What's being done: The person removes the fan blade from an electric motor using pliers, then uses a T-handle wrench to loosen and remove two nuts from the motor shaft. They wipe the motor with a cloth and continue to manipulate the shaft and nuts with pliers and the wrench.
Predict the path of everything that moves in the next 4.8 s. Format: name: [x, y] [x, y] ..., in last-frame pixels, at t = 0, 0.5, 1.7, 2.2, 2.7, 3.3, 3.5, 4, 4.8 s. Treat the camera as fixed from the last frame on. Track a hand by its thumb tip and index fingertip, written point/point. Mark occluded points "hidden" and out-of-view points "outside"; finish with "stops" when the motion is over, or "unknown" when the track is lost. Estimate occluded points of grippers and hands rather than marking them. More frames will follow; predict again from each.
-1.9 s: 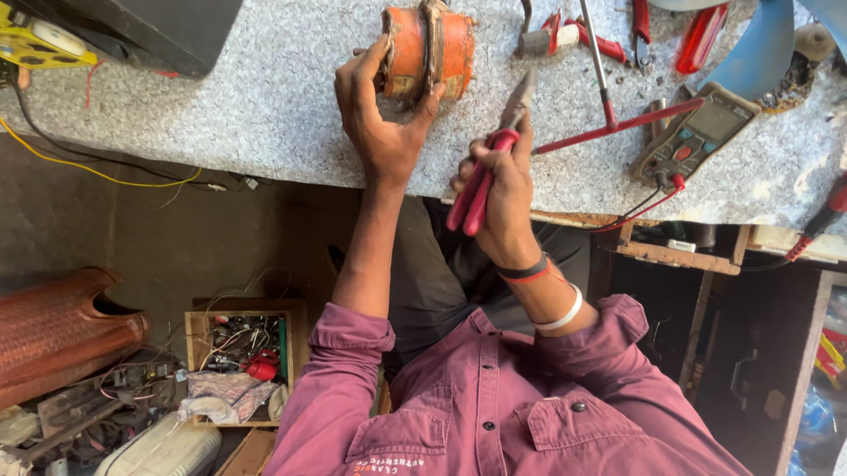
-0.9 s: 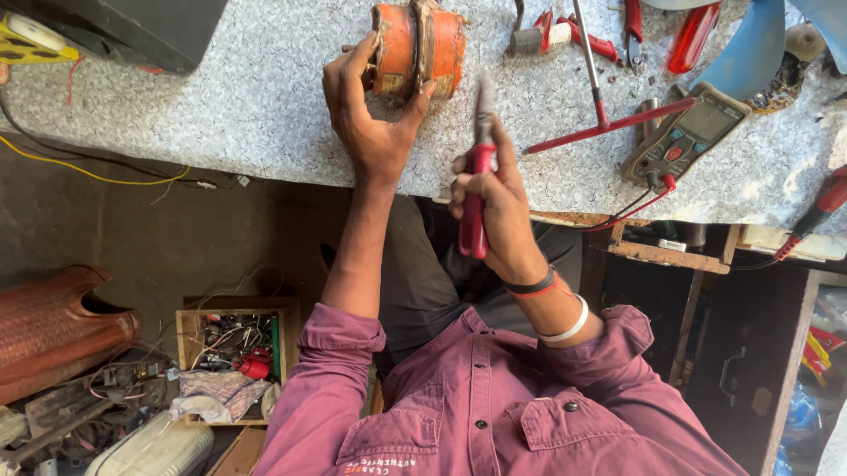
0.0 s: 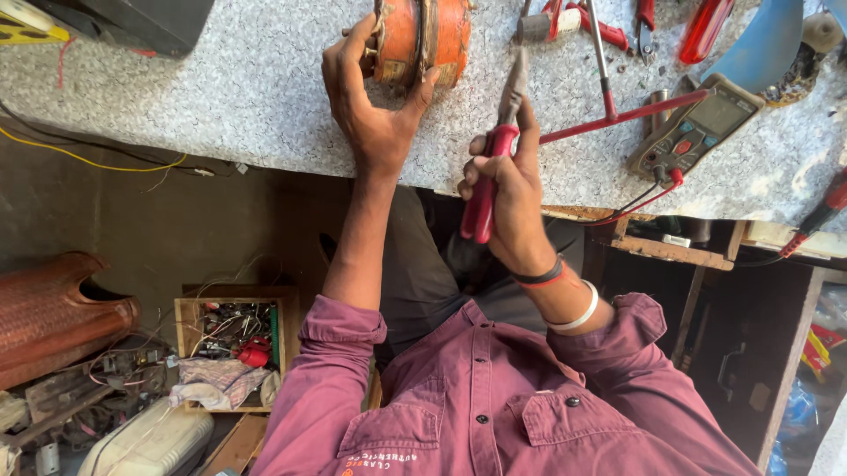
orange electric motor: [421, 40] [424, 38] [382, 39] [378, 41] [374, 40] [360, 25] [360, 21] [357, 21] [366, 14]
red-handled combination pliers: [500, 141] [508, 44] [503, 49] [501, 53] [509, 60] stops
red T-handle socket wrench: [600, 53] [600, 53] [600, 53] [600, 53] [597, 46] [581, 83] [577, 77] [589, 12] [602, 20]
left hand: [442, 74]/[372, 24] [384, 63]/[371, 34] [318, 54]/[331, 52] [312, 55]/[330, 64] [410, 67]/[302, 25] [390, 52]/outside [393, 48]/outside [394, 58]/outside [396, 56]/outside
right hand: [480, 171]/[512, 96] [489, 66]/outside [491, 78]/outside [502, 82]/[509, 29] [592, 89]/[612, 72] [644, 107]/[608, 80] [654, 113]/[616, 87] outside/[671, 5] [693, 50]/outside

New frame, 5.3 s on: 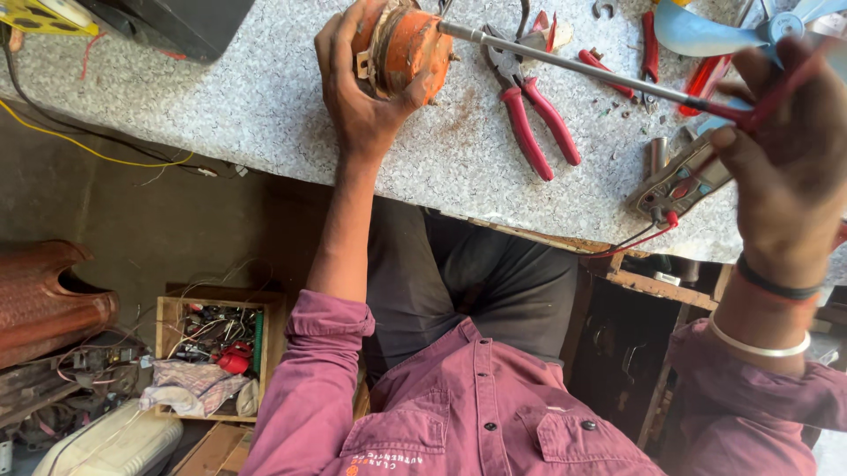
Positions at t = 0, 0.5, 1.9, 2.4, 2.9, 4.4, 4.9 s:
red T-handle socket wrench: [602, 75] [605, 57] [615, 20] [606, 29] [606, 23] [600, 37] outside
left hand: [433, 88]/[358, 6] [434, 88]/[360, 9] [406, 64]/outside [407, 59]/outside [409, 56]/outside [410, 59]/outside [419, 71]/outside
right hand: [734, 119]/[792, 43] [748, 92]/[823, 49] [708, 32]/outside [693, 39]/[706, 3] [693, 41]/[705, 4] [687, 18]/outside [609, 15]/[621, 2]

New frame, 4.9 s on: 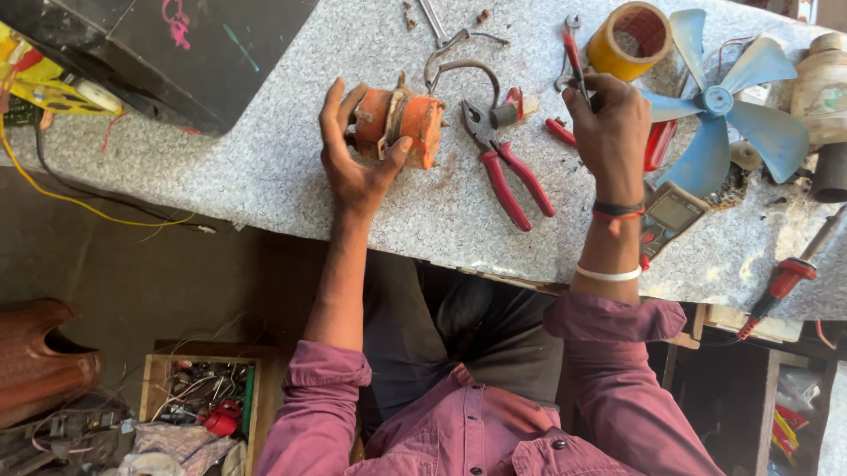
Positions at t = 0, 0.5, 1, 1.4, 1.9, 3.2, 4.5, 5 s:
orange electric motor: [397, 126] [410, 129] stops
red T-handle socket wrench: [580, 79] [572, 155] stops
left hand: [408, 144]/[336, 83] [431, 159]/[364, 87] [436, 156]/[371, 86] [435, 157]/[371, 89] [434, 158]/[373, 90] [430, 155]/[370, 90] [438, 161]/[376, 94] [435, 161]/[374, 93]
right hand: [569, 94]/[578, 83] [470, 97]/[468, 114] [465, 116]/[465, 116] [469, 106]/[468, 134] [468, 109]/[469, 121] [463, 119]/[469, 109] [474, 111]/[465, 129] [470, 120]/[469, 113]

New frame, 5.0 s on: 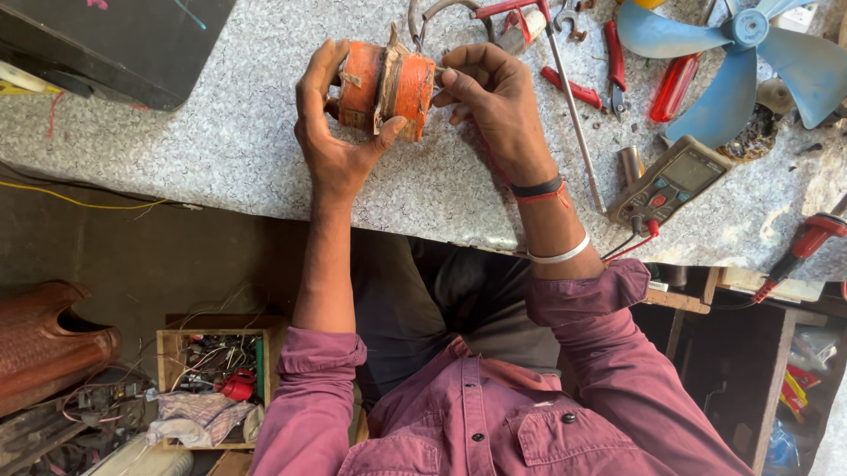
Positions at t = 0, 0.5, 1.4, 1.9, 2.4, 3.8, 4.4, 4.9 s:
orange electric motor: [385, 90] [374, 87] stops
red-handled combination pliers: hidden [482, 124] [487, 107] [460, 111] [503, 59] [524, 81] [526, 83] [518, 100]
long thin metal bolt: hidden hidden hidden [280, 58] [280, 58] [303, 53] [270, 82] [250, 104]
small metal nut: [439, 77] [437, 98] [432, 134] stops
left hand: [407, 126]/[327, 47] [383, 121]/[317, 50] [355, 99]/[316, 48] [354, 101]/[315, 48] [356, 102]/[317, 48] [281, 45]/[275, 31] [228, 76]/[229, 62] [321, 101]/[322, 85]
right hand: [446, 73]/[445, 64] [470, 65]/[476, 61] [476, 114]/[500, 64] [450, 116]/[472, 62] [466, 99]/[470, 68] [514, 100]/[535, 68] [517, 102]/[538, 67] [507, 110]/[538, 48]

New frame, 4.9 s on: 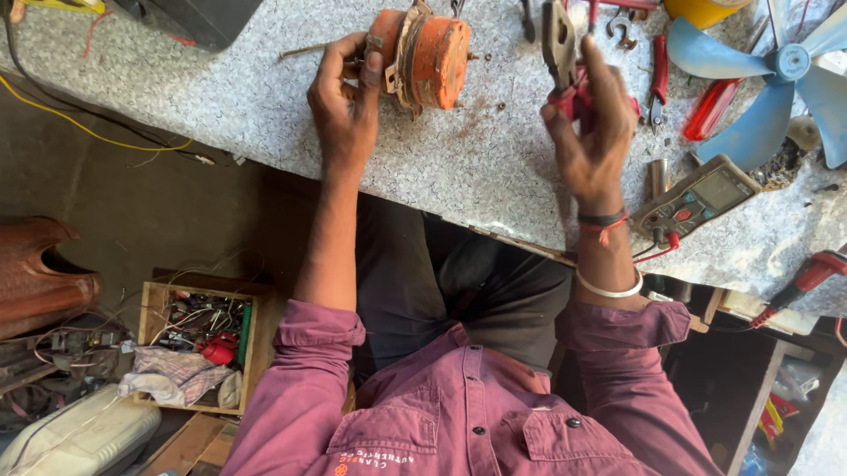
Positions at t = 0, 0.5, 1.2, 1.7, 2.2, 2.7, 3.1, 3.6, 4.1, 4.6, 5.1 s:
red-handled combination pliers: [569, 90] [456, 167] [443, 169] [451, 169] [468, 169] [482, 168] [485, 169] [468, 174] [582, 120] [662, 77] [633, 114]
red T-handle socket wrench: [593, 19] [593, 19] [593, 19] [593, 19] [593, 19] [593, 19] [593, 19] [593, 19] [593, 19] [593, 19] [628, 88]
left hand: [375, 61]/[374, 47] [363, 59]/[363, 51] [363, 59]/[364, 48] [357, 57]/[365, 59] [358, 62]/[367, 65] [363, 64]/[370, 68] [362, 62]/[370, 69] [360, 67]/[369, 73] [355, 62]/[364, 54] [371, 75]/[356, 40] [438, 120]/[368, 31]
right hand: [553, 100]/[599, 41] [440, 182]/[487, 112] [438, 189]/[463, 113] [437, 180]/[476, 110] [456, 182]/[499, 109] [461, 180]/[502, 110] [466, 181]/[510, 106] [462, 192]/[486, 111] [567, 133]/[593, 79] [572, 54]/[611, 13] outside

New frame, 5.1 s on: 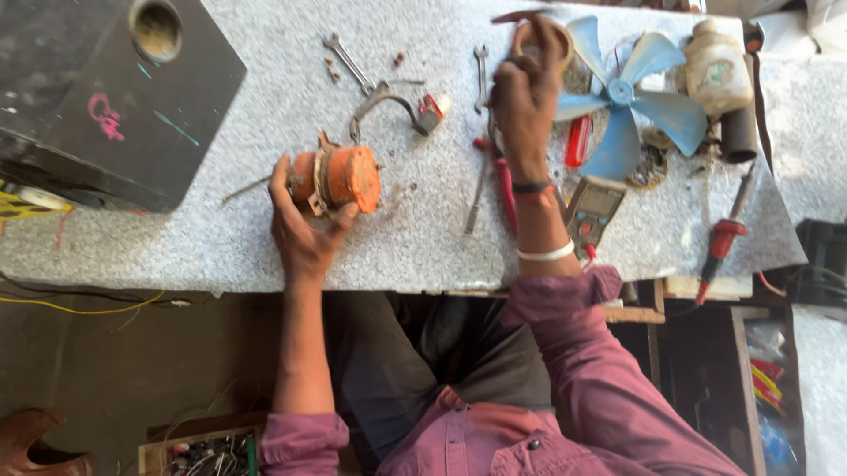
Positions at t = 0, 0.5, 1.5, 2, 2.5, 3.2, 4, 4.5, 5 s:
red T-handle socket wrench: [488, 145] [530, 116] [514, 119] [499, 125] [498, 128] [491, 128] [483, 122] [476, 122] [485, 124]
left hand: [354, 210]/[284, 160] [382, 197]/[287, 169] [385, 202]/[290, 171] [391, 205]/[297, 172] [387, 205]/[298, 173] stops
right hand: [508, 65]/[536, 17] [622, 66]/[606, 23] [640, 95]/[590, 91] [630, 98]/[590, 90] [620, 103]/[610, 71] [609, 111]/[600, 85] [635, 81]/[573, 98] [590, 80]/[561, 72] [604, 92]/[569, 56]

